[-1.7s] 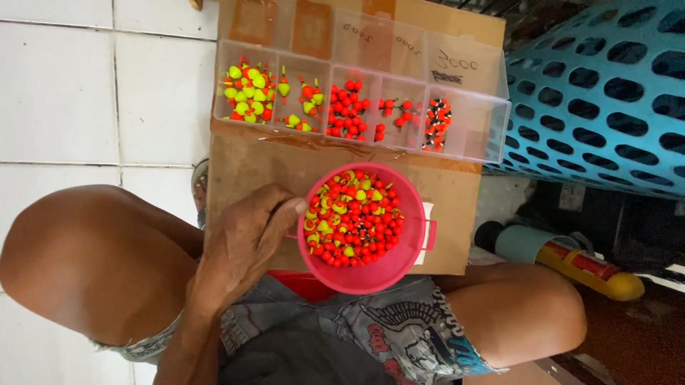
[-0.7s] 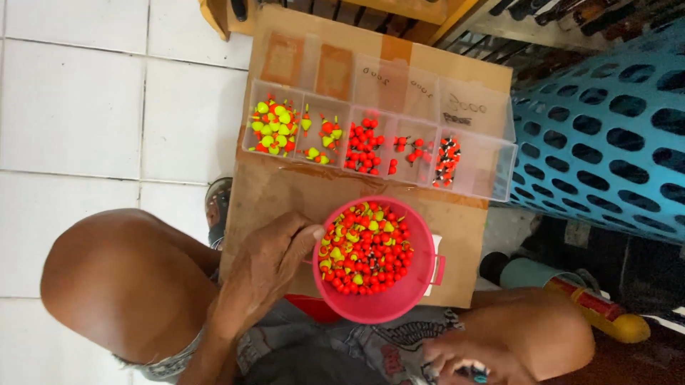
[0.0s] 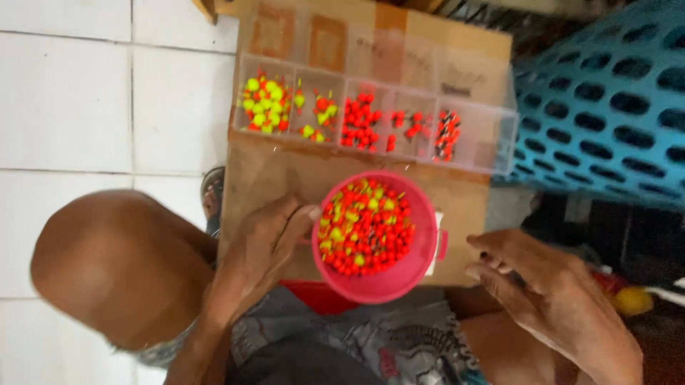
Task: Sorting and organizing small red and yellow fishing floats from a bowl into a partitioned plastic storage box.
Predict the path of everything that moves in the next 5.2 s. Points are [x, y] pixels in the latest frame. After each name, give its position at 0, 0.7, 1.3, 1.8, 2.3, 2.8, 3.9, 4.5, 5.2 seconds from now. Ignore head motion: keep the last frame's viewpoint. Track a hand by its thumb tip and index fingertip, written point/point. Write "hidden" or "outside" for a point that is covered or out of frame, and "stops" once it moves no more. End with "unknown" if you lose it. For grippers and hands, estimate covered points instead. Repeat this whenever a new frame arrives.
round red fishing float: hidden hidden hidden hidden hidden hidden [416, 181] [409, 170] [423, 152]
left hand: [316, 210]/[293, 236] [320, 208]/[310, 231] [310, 207]/[296, 236] [321, 207]/[314, 236] [312, 214]/[300, 189] [289, 188]/[283, 179] [315, 201]/[309, 194] [323, 199]/[306, 203] [323, 206]/[310, 200]
right hand: [477, 278]/[469, 247] [469, 252]/[453, 214] [409, 233]/[396, 203] [411, 221]/[397, 207] [412, 203]/[408, 211] [409, 242]/[391, 233] [424, 192]/[408, 172] [418, 184]/[402, 160] [433, 163]/[420, 149]

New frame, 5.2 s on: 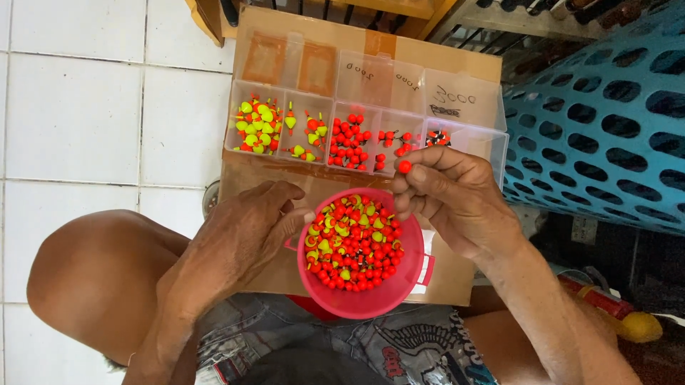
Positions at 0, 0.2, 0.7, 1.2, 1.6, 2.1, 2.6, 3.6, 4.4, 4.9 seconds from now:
round red fishing float: [405, 167] [405, 163] [405, 161] [453, 131] [431, 144] [407, 149] [406, 148] hidden hidden hidden
left hand: [306, 218]/[296, 212] [308, 215]/[294, 216] [308, 217]/[295, 209] [308, 215]/[290, 218] [307, 219]/[296, 209] [308, 220]/[299, 207] [310, 223]/[306, 223] [309, 220]/[301, 232] [309, 222]/[297, 234] [309, 221]/[302, 228]
right hand: [414, 178]/[402, 164] [415, 173]/[405, 168] [416, 171]/[406, 171] [460, 138]/[454, 146] [438, 148]/[435, 149] [413, 157]/[409, 153] [410, 155]/[407, 152] [399, 234]/[379, 229] [383, 238]/[368, 227] [403, 198]/[387, 194]

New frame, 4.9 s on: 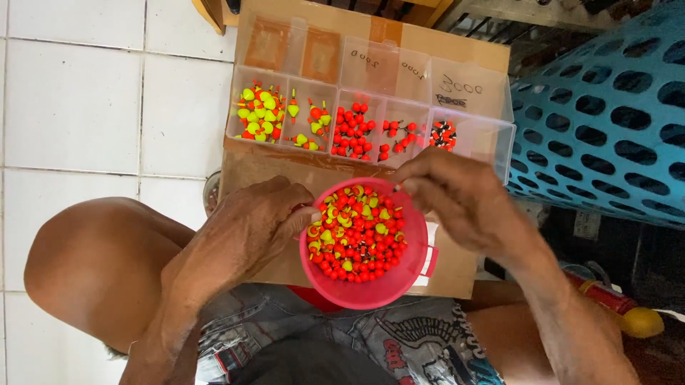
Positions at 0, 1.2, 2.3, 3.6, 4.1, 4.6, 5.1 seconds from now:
red, white and black striped float: [397, 188] [436, 153] [437, 150] [489, 155] [483, 155] [481, 153] [478, 152]
right hand: [409, 187]/[392, 183] [445, 161]/[440, 146] [451, 152]/[439, 147] [503, 147]/[491, 149] [497, 145]/[489, 140] [468, 154]/[464, 145] [383, 207]/[380, 207]

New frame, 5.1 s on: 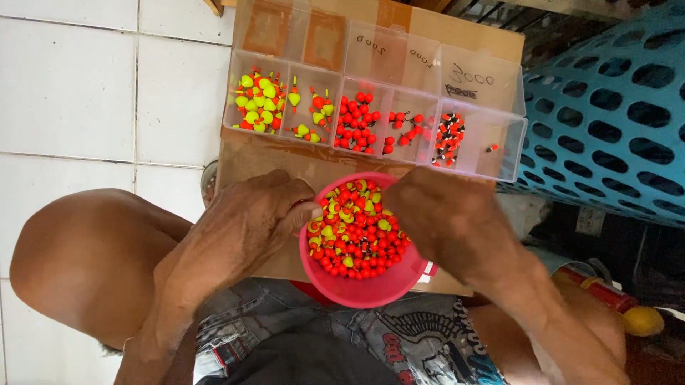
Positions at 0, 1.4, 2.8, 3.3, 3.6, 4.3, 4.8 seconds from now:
yellow and red fishing float: hidden [390, 202] [392, 189] [391, 195] [383, 204] [351, 193] [304, 124]
left hand: [315, 207]/[304, 220] [313, 207]/[304, 219] [314, 207]/[306, 218] [324, 206]/[321, 192] [355, 217]/[352, 195] [340, 200]/[336, 200] [290, 136]/[288, 143]
right hand: [389, 206]/[386, 206] [412, 209]/[405, 205] [415, 193]/[406, 198] [412, 201]/[406, 196] [404, 210]/[398, 204] [390, 219]/[381, 206] [386, 225]/[378, 216]

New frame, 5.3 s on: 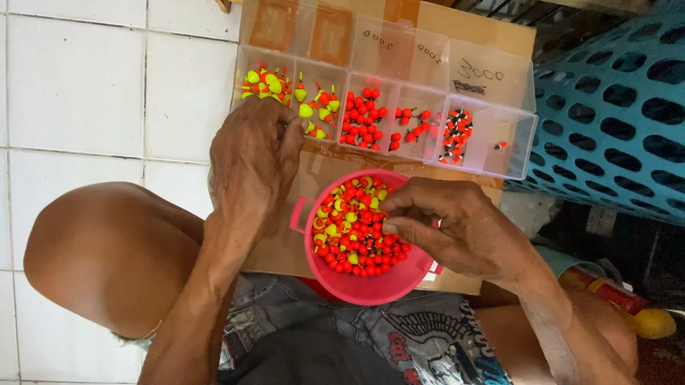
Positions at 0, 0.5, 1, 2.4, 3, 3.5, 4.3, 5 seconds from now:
round red fishing float: hidden hidden hidden hidden [425, 171] [411, 184] [406, 196] [402, 206]
left hand: [295, 126]/[289, 132] [293, 126]/[286, 135] [295, 119]/[282, 126] [353, 182]/[354, 165] [416, 196]/[424, 159] [407, 191]/[414, 176] [415, 213]/[412, 212] [392, 209]/[404, 199]
right hand: [387, 227]/[379, 219] [379, 235]/[368, 223] [391, 220]/[385, 221] [377, 236]/[371, 227] [442, 176]/[434, 163] [427, 189]/[421, 178] [423, 214]/[419, 211] [413, 215]/[410, 202]

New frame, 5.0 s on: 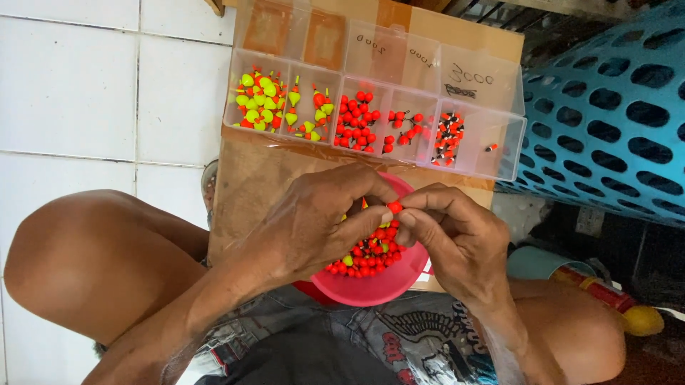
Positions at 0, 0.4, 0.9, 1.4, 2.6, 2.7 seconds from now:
left hand: [384, 211]/[395, 201] [388, 213]/[393, 207] [384, 202]/[386, 207] [367, 190]/[374, 185] [258, 140]/[246, 104] [258, 136]/[249, 114]
right hand: [404, 217]/[401, 204] [403, 217]/[401, 207] [404, 215]/[399, 205] [412, 209]/[410, 199] [417, 177]/[407, 154] [414, 172]/[402, 163]

